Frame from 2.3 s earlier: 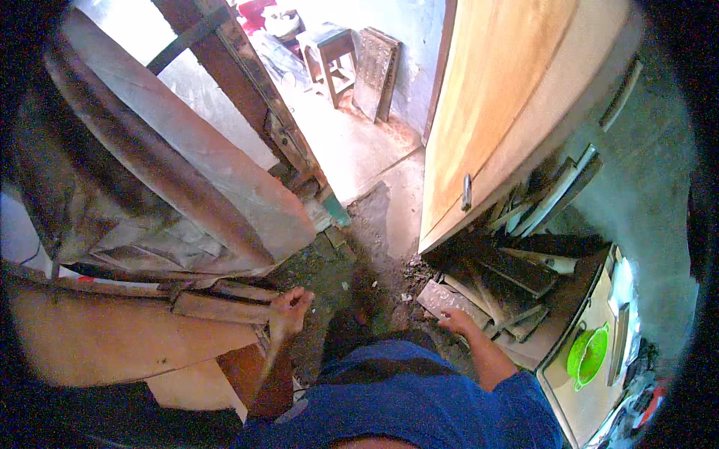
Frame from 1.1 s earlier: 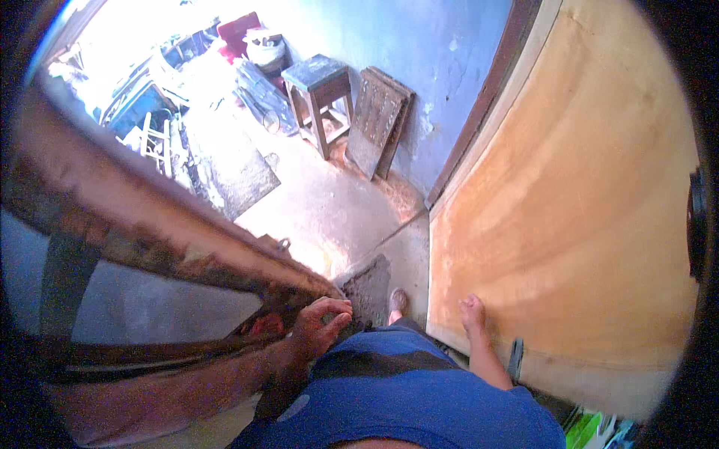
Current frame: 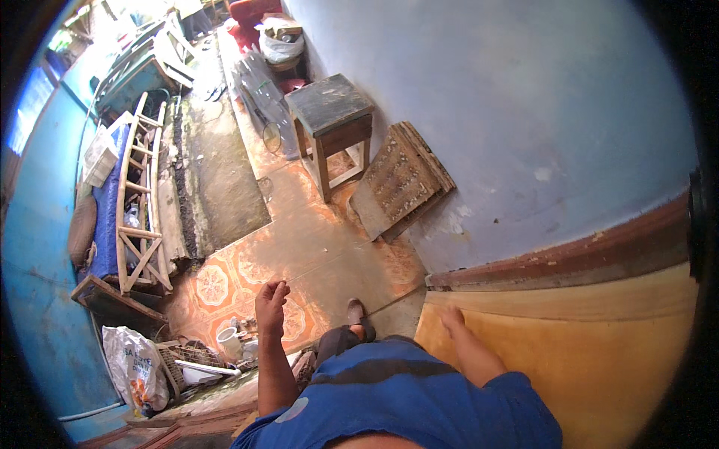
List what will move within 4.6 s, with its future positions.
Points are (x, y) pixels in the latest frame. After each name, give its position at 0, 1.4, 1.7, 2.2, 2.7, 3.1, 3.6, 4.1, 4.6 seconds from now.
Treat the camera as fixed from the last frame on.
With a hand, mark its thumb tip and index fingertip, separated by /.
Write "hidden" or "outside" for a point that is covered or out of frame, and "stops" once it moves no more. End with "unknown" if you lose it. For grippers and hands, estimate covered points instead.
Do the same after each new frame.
wooden board with rows of white specks: (429, 163) (429, 163) (429, 163) (390, 171) (390, 187) (430, 220) (428, 327) (387, 381) (374, 405)
wooden board with rows of white specks: (394, 185) (394, 185) (394, 185) (372, 207) (355, 205) (356, 208) (381, 209) (419, 260) (437, 331)
left hand: (283, 284)/(284, 282) (365, 163)/(364, 167) (374, 165)/(372, 153) (368, 166)/(367, 150) (347, 173)/(353, 156) (338, 184)/(353, 170) (375, 182)/(389, 181) (426, 227)/(440, 230) (465, 305)/(478, 313)
right hand: (437, 310)/(443, 310) (415, 194)/(433, 172) (409, 200)/(426, 180) (388, 202)/(407, 190) (386, 210)/(401, 209) (422, 246)/(441, 254) (404, 347)/(415, 358) (361, 383)/(359, 397) (337, 410)/(324, 419)

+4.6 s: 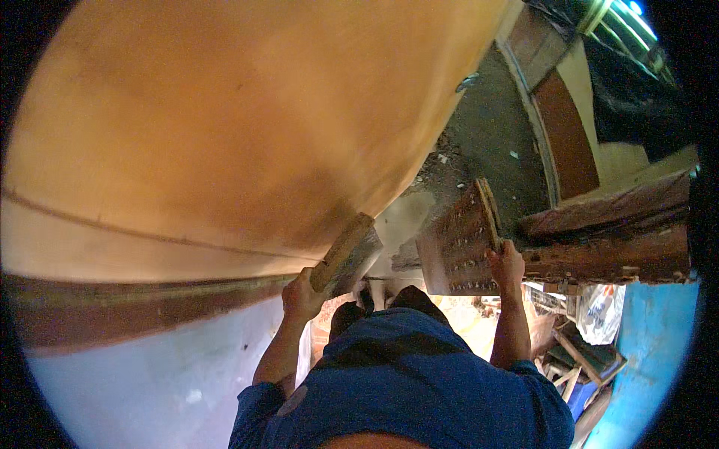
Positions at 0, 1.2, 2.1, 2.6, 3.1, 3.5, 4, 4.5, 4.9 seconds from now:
wooden board with rows of white specks: (461, 244) (519, 179) (546, 130) (555, 91) (558, 69) (546, 50) (521, 23) outside outside
wooden board with rows of white specks: (349, 256) (427, 165) (450, 115) (481, 72) (489, 43) (463, 46) (439, 55) outside outside
left hand: (324, 291)/(314, 271) (389, 190)/(379, 170) (423, 138)/(418, 122) (463, 83)/(455, 72) (472, 52)/(462, 43) (446, 56)/(438, 48) (423, 59)/(413, 71) (483, 17)/outside (488, 9)/(484, 6)
right hand: (489, 253)/(504, 250) (516, 216)/(529, 218) (564, 159)/(570, 164) (566, 117)/(573, 119) (569, 93)/(574, 93) (563, 74)/(567, 73) (540, 43)/(543, 41) (514, 18)/(508, 11) (500, 4)/outside

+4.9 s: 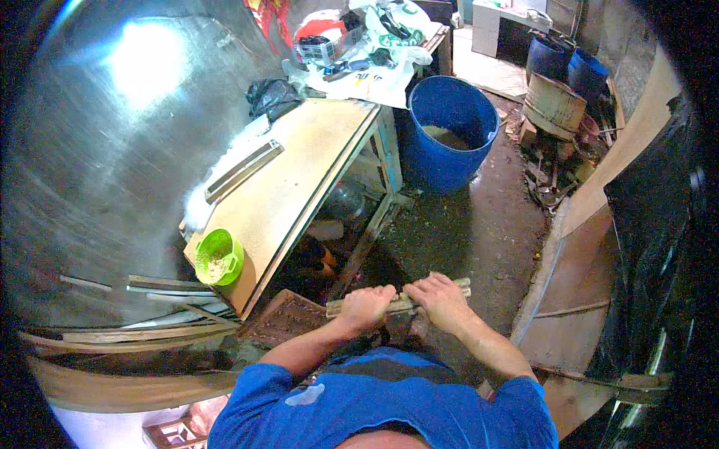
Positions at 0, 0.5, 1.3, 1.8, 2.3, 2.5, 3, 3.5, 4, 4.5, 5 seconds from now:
wooden board with rows of white specks: (399, 301) (394, 250) (352, 205) (345, 206) (343, 201) stops
left hand: (385, 307)/(386, 292) (343, 285)/(325, 272) (288, 267)/(287, 264) (289, 266)/(289, 266) (275, 261)/(271, 275) (275, 262)/(272, 275) (274, 262)/(266, 278) (315, 204)/(291, 204) (341, 151)/(326, 147) (411, 150)/(413, 139) (417, 153)/(420, 141)
right hand: (416, 307)/(406, 286) (408, 316)/(402, 313) (394, 191)/(389, 193) (380, 189)/(378, 192) (376, 178)/(376, 189) (379, 162)/(379, 172) (377, 164)/(378, 176) (413, 183)/(418, 187) (469, 231)/(472, 235) (479, 249)/(480, 255) (473, 234)/(476, 239)

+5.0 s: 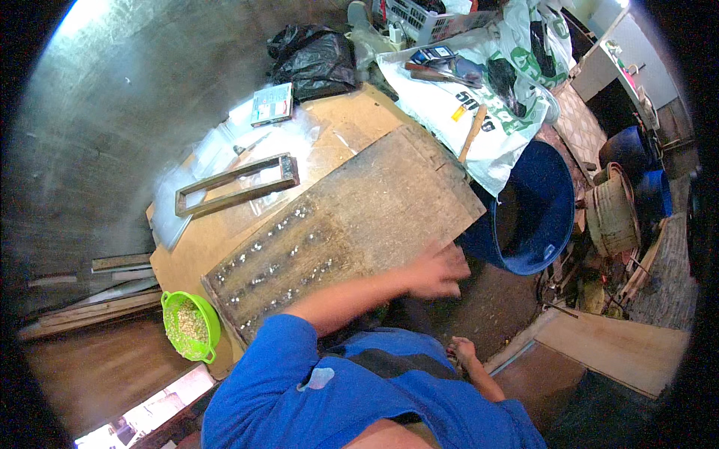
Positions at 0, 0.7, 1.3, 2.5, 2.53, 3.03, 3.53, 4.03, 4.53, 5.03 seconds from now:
narrow rectangular wooden mold frame: (237, 185) (237, 185) (233, 189) (288, 258) (288, 258) (284, 255) stops
left hand: (452, 293)/(467, 270) (289, 285)/(266, 266) (317, 388)/(295, 377) (260, 334)/(238, 326) (260, 333)/(238, 325) (254, 318)/(228, 308) (255, 320)/(229, 312) (255, 338)/(244, 326) stops
right hand: (452, 336)/(452, 340) (429, 297)/(429, 294) (285, 194)/(276, 180) (343, 239)/(334, 231) (342, 239)/(332, 231) (357, 222)/(353, 197) (356, 211)/(356, 187) (248, 189)/(246, 177) (202, 201)/(201, 195) (175, 190)/(179, 188)

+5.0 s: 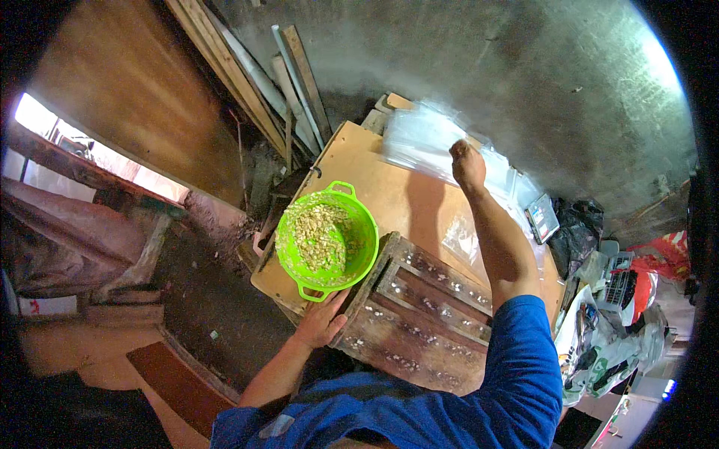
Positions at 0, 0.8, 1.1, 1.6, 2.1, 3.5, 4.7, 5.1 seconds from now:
narrow rectangular wooden mold frame: (433, 303) (433, 303) (433, 303) (433, 303) (433, 303) (446, 304) stops
clear plastic sheet: (427, 144) (531, 287) (493, 356) (472, 360) (461, 367) (452, 302) stops
left hand: (348, 317)/(347, 287) (336, 304)/(331, 288) (418, 375)/(420, 352) (453, 373)/(450, 369) (425, 357)/(426, 347) (386, 317)/(383, 282) (384, 311)/(389, 281) (380, 310)/(385, 280)
right hand: (456, 147)/(457, 150) (556, 303)/(557, 294) (512, 361)/(507, 362) (470, 381)/(477, 374) (500, 365)/(506, 358) (482, 355)/(503, 341) (496, 339)/(500, 333) (489, 355)/(495, 349)

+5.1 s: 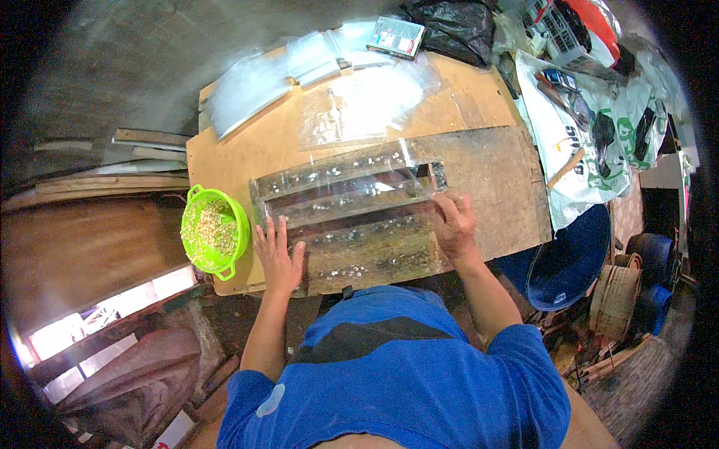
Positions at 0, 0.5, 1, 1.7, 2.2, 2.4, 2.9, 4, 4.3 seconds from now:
clear plastic sheet: (346, 193) (346, 202) (384, 254) (360, 281) (328, 235) (311, 213) (348, 197) stops
left hand: (301, 243)/(281, 218) (299, 232)/(278, 203) (328, 236)/(346, 201) (345, 291)/(348, 283) (282, 249)/(274, 245) (245, 224)/(237, 222) (296, 251)/(293, 247) (312, 243)/(292, 214) (314, 246)/(293, 217)
right hand: (439, 207)/(435, 197) (425, 241)/(419, 232) (450, 272)/(456, 280) (371, 295)/(352, 266) (399, 200)/(402, 195) (418, 150)/(416, 146) (428, 221)/(426, 210) (394, 228)/(405, 194) (390, 227)/(399, 193)

